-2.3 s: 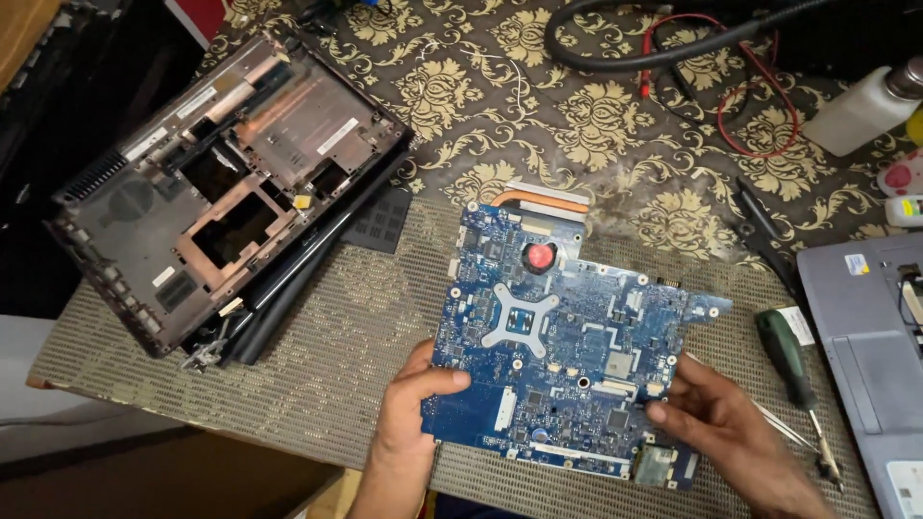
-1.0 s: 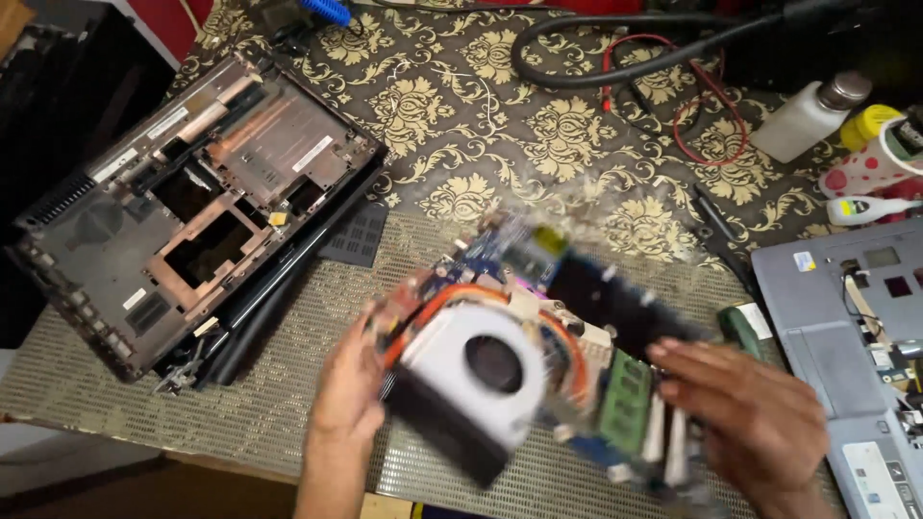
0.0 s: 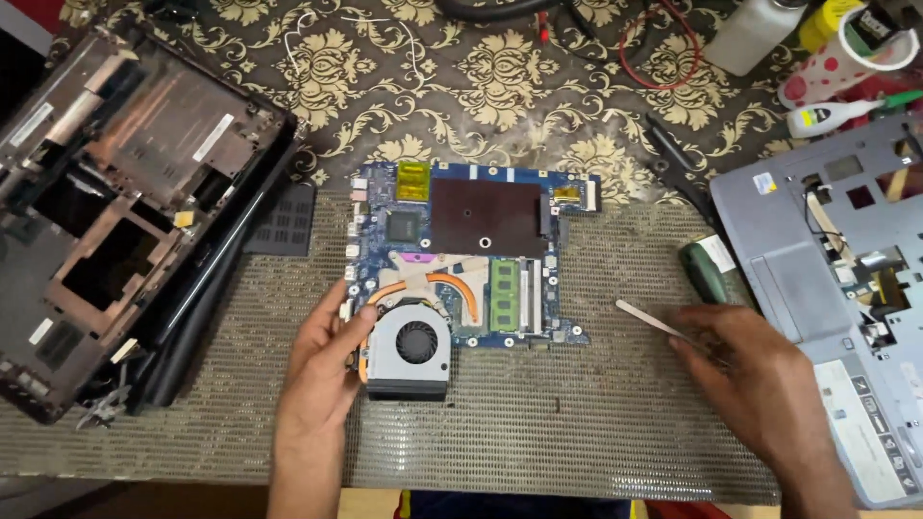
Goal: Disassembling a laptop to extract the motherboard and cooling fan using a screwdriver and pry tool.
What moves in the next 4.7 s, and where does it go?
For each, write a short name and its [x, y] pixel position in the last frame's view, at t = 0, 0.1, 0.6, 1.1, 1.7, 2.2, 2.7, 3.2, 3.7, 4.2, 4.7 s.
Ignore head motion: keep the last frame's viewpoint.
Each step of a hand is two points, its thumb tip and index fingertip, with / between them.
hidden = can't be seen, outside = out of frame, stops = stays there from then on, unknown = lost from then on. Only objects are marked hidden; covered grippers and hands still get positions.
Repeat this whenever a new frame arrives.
green-handled screwdriver: [707, 277] [707, 277] [707, 277] [707, 277] [722, 291] [737, 264] [582, 214] [508, 178] [452, 204] [435, 196] [441, 202]
metal tweezers: [666, 329] [668, 328] [666, 326] [685, 331] [682, 350] [682, 350] hidden hidden hidden hidden hidden
left hand: [368, 314]/[346, 278] [377, 309]/[354, 272] [384, 297]/[371, 258] [373, 309]/[355, 274] [368, 331]/[352, 289] [403, 344]/[371, 277] [456, 389]/[411, 295] stops
right hand: [680, 348]/[680, 318] [677, 350]/[673, 318] [675, 350]/[666, 317] [702, 344]/[698, 313] [714, 305]/[735, 268] [726, 281]/[759, 235] [560, 221]/[647, 145] [493, 195]/[549, 109] [452, 221]/[463, 160] [440, 198]/[428, 170] [439, 195]/[427, 160]

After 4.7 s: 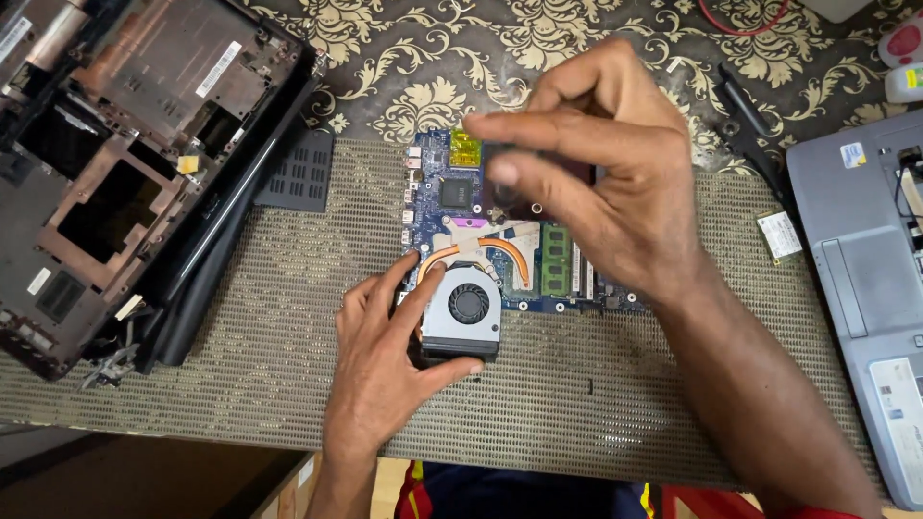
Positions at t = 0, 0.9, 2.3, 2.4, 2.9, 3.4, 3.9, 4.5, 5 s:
green-handled screwdriver: [505, 173] [520, 168] [539, 164] [539, 164] [506, 222] [493, 269] [490, 234] [501, 222] [508, 230]
left hand: [482, 373]/[441, 268] [482, 373]/[441, 268] [481, 371]/[439, 266] [482, 371]/[440, 267] [480, 371]/[437, 264] [482, 370]/[438, 263] [481, 371]/[439, 264] [485, 267]/[503, 220] [506, 275]/[506, 238]
right hand: [500, 164]/[489, 117] [540, 149]/[491, 112] [528, 163]/[562, 92] [528, 165]/[561, 93] [526, 231]/[515, 175] [498, 264]/[474, 236] [492, 249]/[477, 202] [509, 218]/[475, 161] [511, 229]/[475, 164]

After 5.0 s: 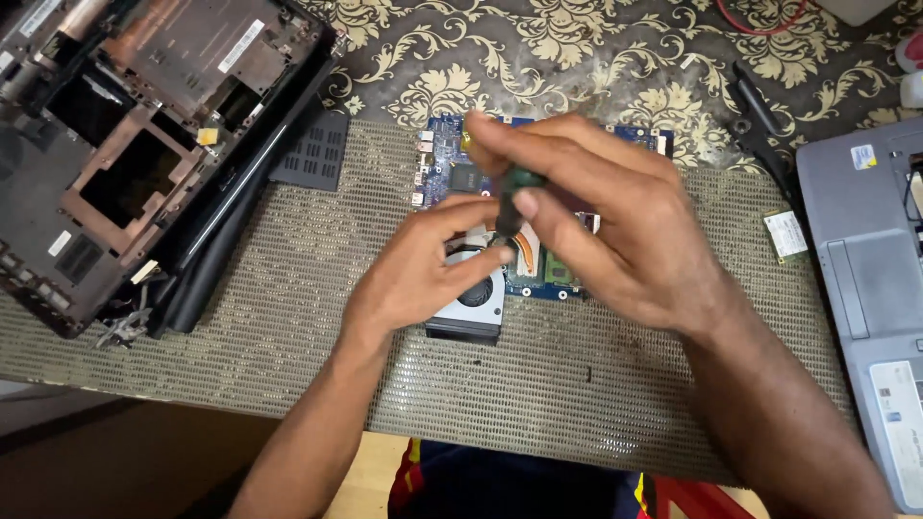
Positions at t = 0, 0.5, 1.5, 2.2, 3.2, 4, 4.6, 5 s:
green-handled screwdriver: [513, 205] [508, 200] [530, 132] [471, 139] [426, 140] [439, 156] [452, 151] [499, 106]
left hand: [510, 259]/[512, 224] [505, 248]/[491, 234] [441, 247]/[435, 216] [435, 243]/[430, 216] [430, 207]/[420, 126] [479, 200]/[441, 186] [465, 197]/[452, 186] [451, 221]/[449, 168]
right hand: [517, 206]/[484, 140] [471, 237]/[483, 115] [509, 138]/[562, 38] [458, 159]/[480, 43] [410, 152]/[382, 71] [406, 185]/[385, 92] [409, 183]/[424, 28] [478, 129]/[511, 19]

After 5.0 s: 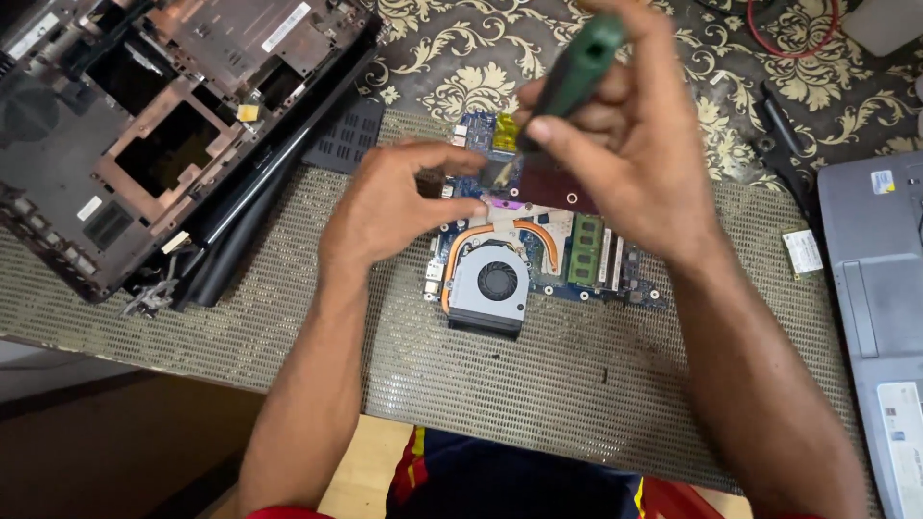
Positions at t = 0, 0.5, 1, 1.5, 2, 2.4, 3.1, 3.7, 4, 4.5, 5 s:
green-handled screwdriver: [555, 101] [627, 123] [677, 128] [704, 123] [602, 152] [531, 158] [484, 200] [476, 208] [481, 195] [472, 193] [476, 172]
left hand: [483, 214]/[485, 163] [519, 197]/[521, 177] [531, 256]/[497, 256] [530, 253]/[532, 253] [488, 202]/[496, 185] [482, 231]/[488, 206] [456, 234]/[484, 194] [506, 237]/[495, 175] [512, 247]/[490, 177] [493, 247]/[496, 190] [445, 245]/[438, 202]
right hand: [530, 123]/[580, 17] [589, 117]/[689, 63] [636, 123]/[743, 72] [660, 123]/[771, 55] [573, 156]/[650, 76] [507, 170]/[553, 85] [439, 227]/[476, 172] [471, 198]/[446, 146] [461, 203]/[448, 129] [476, 187]/[448, 134] [473, 233]/[455, 198]

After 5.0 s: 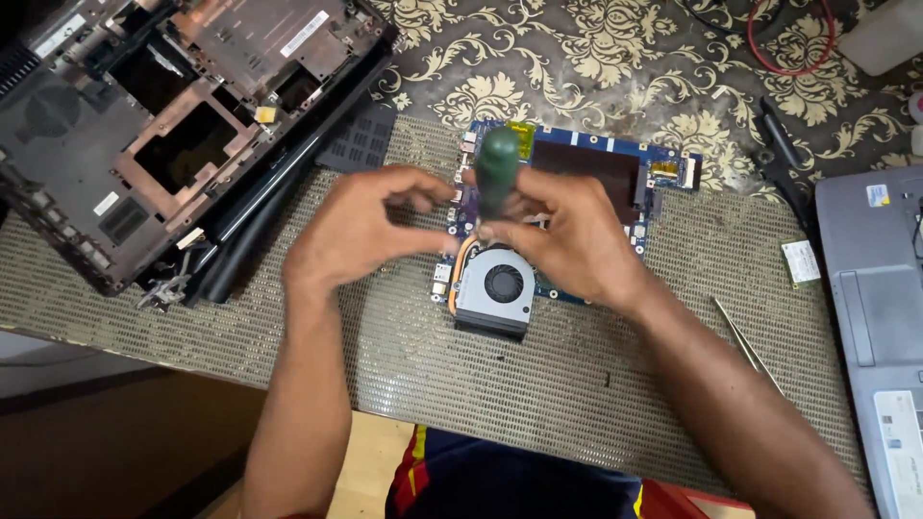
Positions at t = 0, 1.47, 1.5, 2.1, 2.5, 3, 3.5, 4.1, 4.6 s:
green-handled screwdriver: [493, 176] [579, 188] [571, 193] [530, 187] [561, 189] [724, 116] [615, 128] [587, 150] [599, 161]
left hand: [459, 246]/[453, 205] [481, 219]/[492, 186] [480, 219]/[494, 188] [480, 204]/[490, 196] [488, 212]/[493, 202] [562, 290]/[523, 191] [550, 278]/[520, 204] stops
right hand: [488, 235]/[472, 201] [574, 237]/[571, 217] [563, 242]/[571, 224] [536, 242]/[564, 210] [553, 250]/[577, 229] [688, 134]/[760, 66] [575, 141]/[697, 54] [579, 157]/[624, 108] [607, 143]/[643, 138]

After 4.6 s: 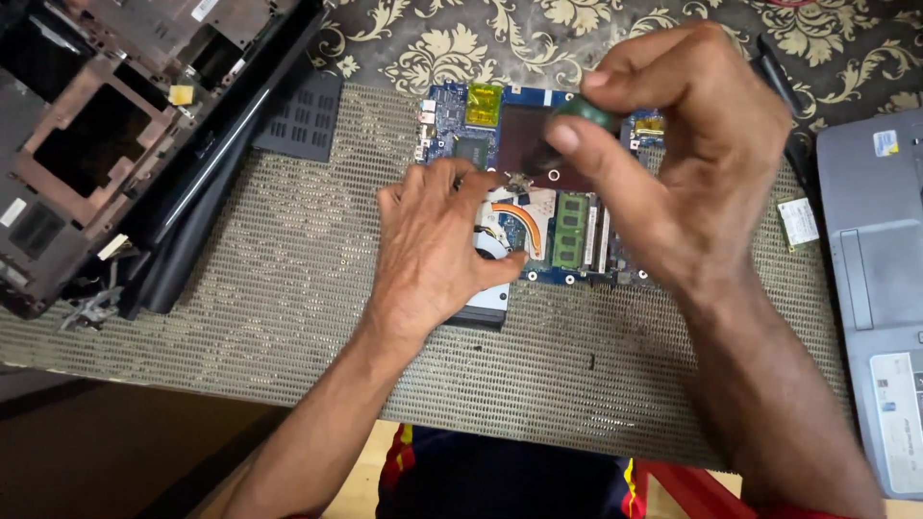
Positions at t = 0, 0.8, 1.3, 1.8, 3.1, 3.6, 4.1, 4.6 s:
blue laptop motherboard with cooling fan: [529, 198] [529, 198] [529, 198] [532, 196] [608, 210] [622, 247] [569, 211] [475, 154]
green-handled screwdriver: [562, 140] [538, 152] [724, 78] [703, 172] [821, 117] [895, 218] [777, 315] [736, 366]
left hand: [525, 263]/[490, 186] [525, 264]/[490, 183] [419, 183]/[394, 133] [429, 192]/[405, 123] [469, 406]/[467, 335] [525, 338]/[533, 277] [486, 309]/[482, 288] [426, 272]/[389, 317]
right hand: [569, 118]/[614, 108] [573, 125]/[525, 100] [716, 60]/[742, 11] [651, 175]/[694, 130] [761, 45]/outside outside [789, 332]/[853, 315] [739, 399]/[712, 339]

